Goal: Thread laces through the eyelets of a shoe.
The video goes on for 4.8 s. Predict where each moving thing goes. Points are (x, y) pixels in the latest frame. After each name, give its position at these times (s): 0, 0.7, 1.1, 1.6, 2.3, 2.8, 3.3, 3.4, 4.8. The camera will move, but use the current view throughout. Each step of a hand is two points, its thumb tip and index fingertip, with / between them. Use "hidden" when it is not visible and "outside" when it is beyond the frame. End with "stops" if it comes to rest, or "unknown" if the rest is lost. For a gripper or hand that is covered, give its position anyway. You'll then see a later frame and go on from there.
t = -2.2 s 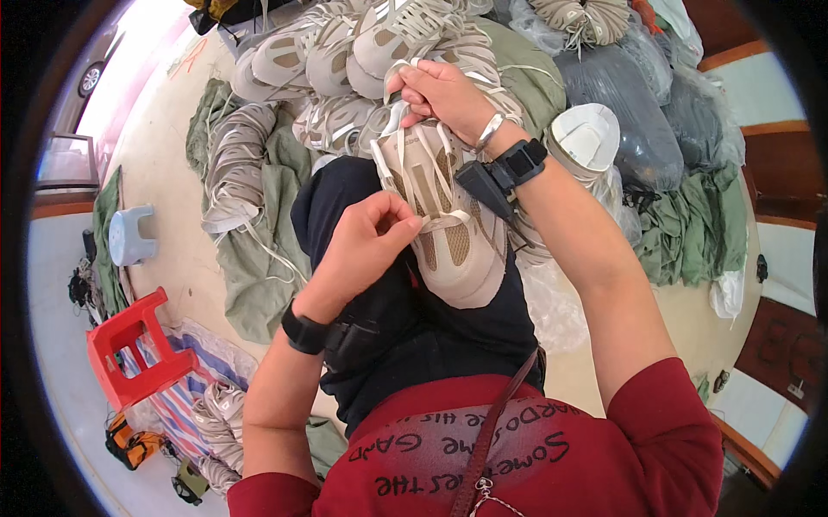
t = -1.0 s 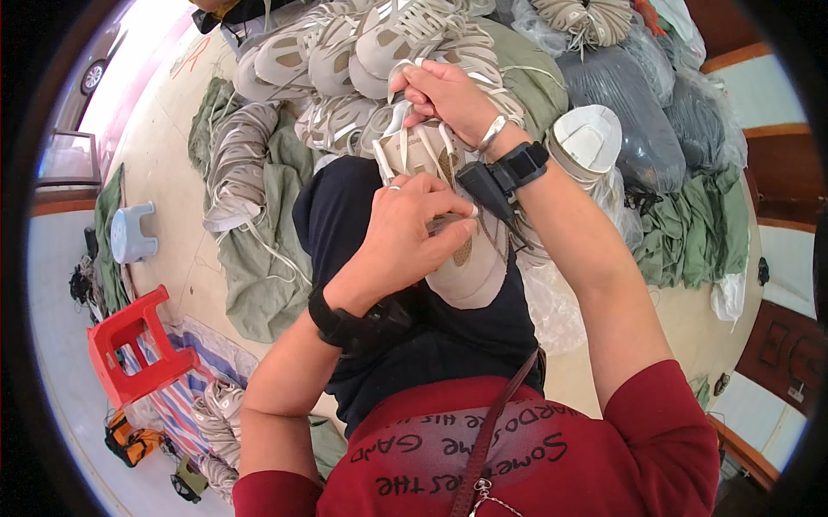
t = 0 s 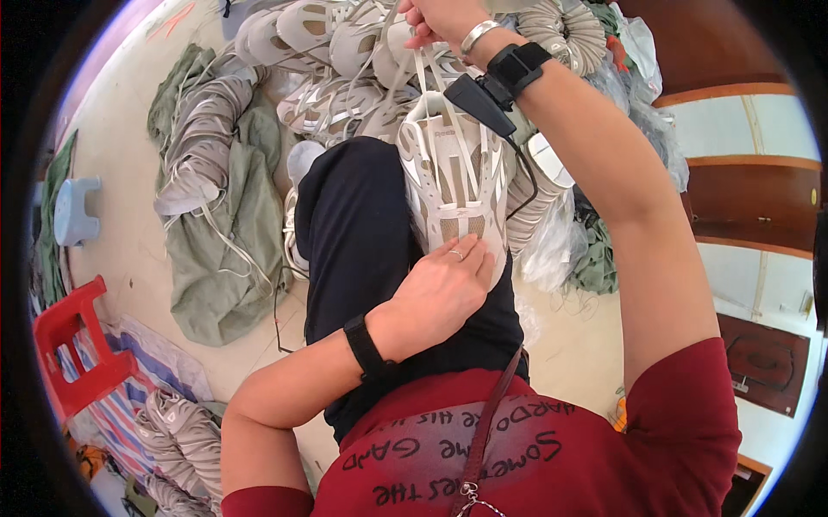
beige Reebok sneaker upper: (455, 187) (442, 191) (449, 195) (449, 195) (446, 194) (441, 200) (437, 203) (433, 203) (447, 188)
cream flat shoelace: (437, 129) (443, 125) (453, 118) (436, 123) (442, 167) (433, 152) (442, 149) (432, 147) (386, 191)
left hand: (469, 285)/(488, 251) (460, 285)/(477, 256) (425, 211)/(431, 188) (445, 153)/(450, 175) (410, 103)/(451, 118) (397, 68)/(456, 103) (449, 83)/(496, 93) (450, 107)/(467, 98) (156, 229)/(159, 217)
right hand: outside/(397, 16) outside outside/(455, 10) outside (456, 284)/(443, 256) (459, 202)/(439, 190) (423, 193)/(414, 186) (429, 194)/(421, 195) (493, 164)/(472, 162)

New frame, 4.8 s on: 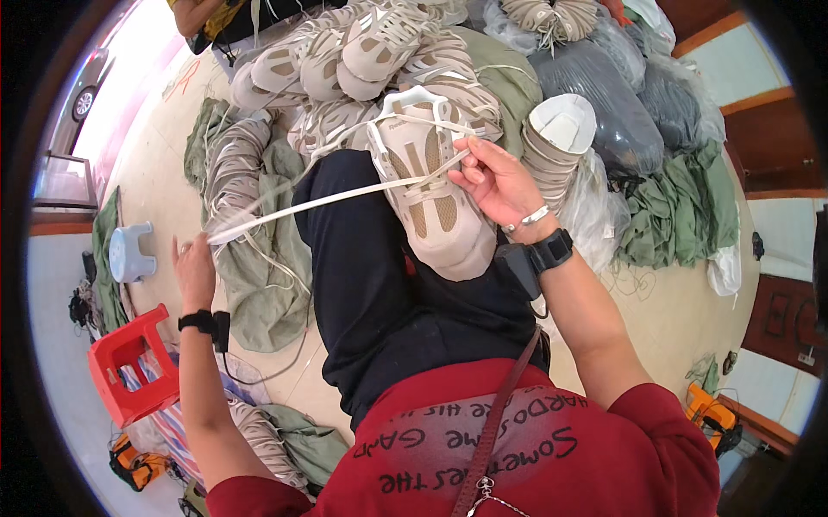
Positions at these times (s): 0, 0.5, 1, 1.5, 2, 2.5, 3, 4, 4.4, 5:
cream flat shoelace: (388, 186) (437, 172) (528, 162) (584, 213) (529, 200) (498, 186) (505, 222) (490, 236) (489, 192) (486, 219)
left hand: (202, 245)/(204, 234) (242, 340)/(230, 326) (420, 179)/(427, 156) (561, 222)/(554, 232) (531, 208)/(525, 226) (483, 199)/(485, 221) (485, 245)/(485, 258) (390, 285)/(397, 289) (460, 215)/(459, 186) (469, 244)/(463, 238)
right hand: (476, 140)/(456, 143) (628, 109)/(611, 98) (740, 161)/(733, 145) (668, 159)/(656, 145) (519, 181)/(518, 155) (540, 203)/(552, 151) (532, 177)/(526, 160) (619, 175)/(612, 171) (512, 180)/(508, 165) (505, 200)/(501, 188)

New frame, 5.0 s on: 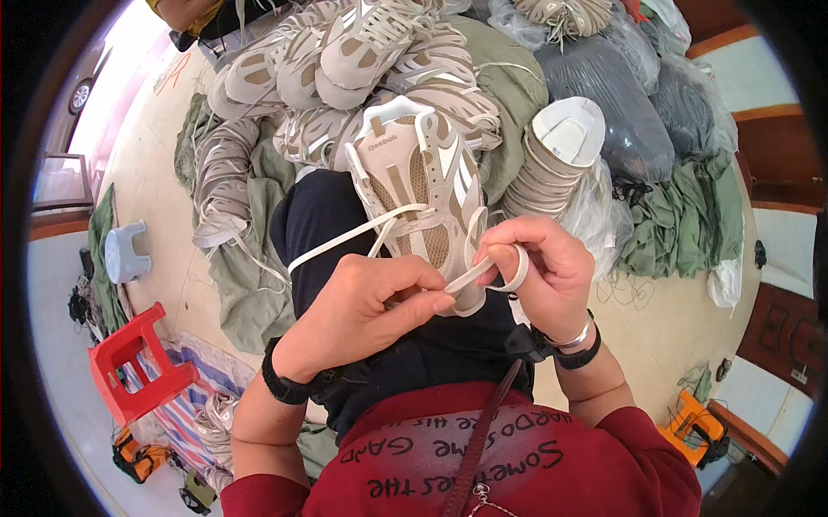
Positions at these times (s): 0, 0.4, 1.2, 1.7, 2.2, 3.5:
cream flat shoelace: (466, 278) (473, 298) (480, 288) (475, 261) (473, 257) (382, 185)
left hand: (446, 304)/(441, 293) (447, 302)/(443, 298) (418, 301)/(423, 297) (409, 186)/(410, 177) (425, 199)/(428, 184) (189, 178)/(185, 180)
right hand: (487, 259)/(484, 244) (468, 300)/(467, 285) (468, 231)/(472, 227) (459, 211)/(466, 206) (450, 211)/(458, 210) (459, 163)/(426, 178)

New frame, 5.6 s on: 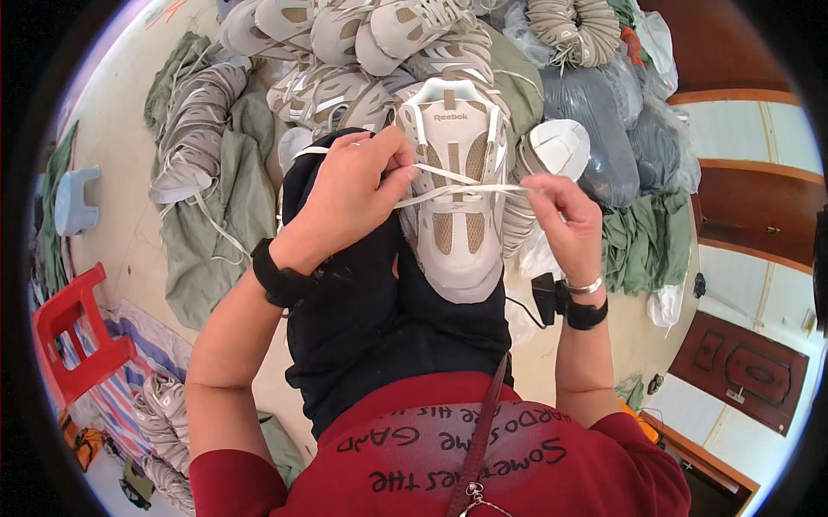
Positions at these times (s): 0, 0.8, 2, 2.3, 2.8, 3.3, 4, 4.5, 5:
beige Reebok sneaker upper: (453, 191) (453, 191) (448, 186) (447, 187) (461, 190) (462, 190) (461, 188) (459, 168) (459, 168)
cream flat shoelace: (446, 185) (425, 174) (389, 173) (387, 168) (374, 174) (351, 183) (350, 177) (331, 244) (363, 263)
left hand: (408, 173)/(400, 166) (287, 160)/(294, 151) (191, 178)/(191, 166) (169, 161)/(167, 145) (128, 204)/(138, 187) (63, 246)/(71, 240) (66, 195)/(73, 180) (92, 199)/(98, 188) (314, 157)/(341, 141)
right hand: (538, 194)/(534, 181) (533, 167)/(528, 173) (471, 189)/(467, 174) (468, 188)/(465, 163) (493, 190)/(491, 172) (468, 193)/(469, 180) (460, 193)/(462, 188) (461, 248)/(457, 239) (463, 308)/(453, 299)

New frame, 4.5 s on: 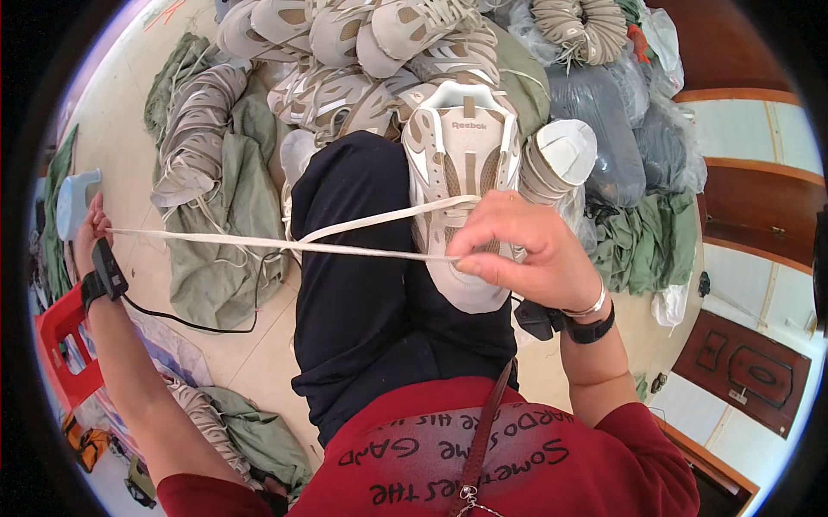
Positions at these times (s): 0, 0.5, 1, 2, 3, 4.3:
cream flat shoelace: (336, 248) (368, 278) (413, 228) (413, 291) (417, 282) (492, 194)
left hand: (95, 201)/(101, 189) (318, 168)/(345, 150) (393, 227)/(430, 216) (415, 189)/(406, 186) (419, 187)/(421, 167) (403, 191)/(396, 193)
right hand: (467, 265)/(464, 255) (468, 323)/(458, 315) (453, 223)/(436, 221) (472, 201)/(449, 184) (452, 182)/(439, 189) (690, 252)/(688, 239)

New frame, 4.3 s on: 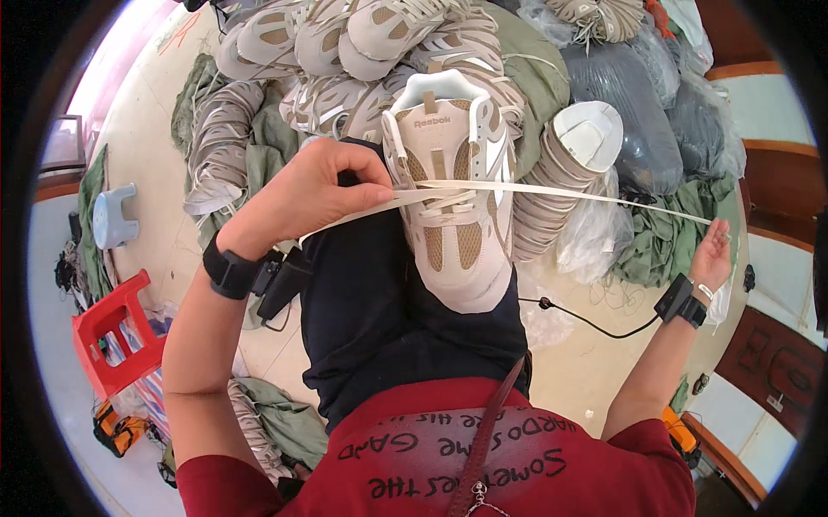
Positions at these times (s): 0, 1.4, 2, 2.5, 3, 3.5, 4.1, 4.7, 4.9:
cream flat shoelace: (498, 186) (571, 222) (521, 285) (521, 228) (518, 238) (516, 211) (510, 218) (505, 202) (469, 170)
left hand: (381, 194)/(376, 197) (504, 218)/(504, 213) (416, 327)/(424, 319) (467, 193)/(472, 177) (475, 203)/(469, 197) (452, 163)/(448, 152) (462, 170)/(462, 151) (461, 162)/(460, 151) (398, 137)/(399, 125)
right hand: (727, 241)/(725, 227) (798, 321)/(802, 313) (700, 214)/(695, 199) (528, 182)/(529, 176) (496, 194)/(502, 185) (489, 167)/(496, 169) (489, 168)/(501, 170) (491, 165)/(488, 164) (501, 149)/(488, 158)

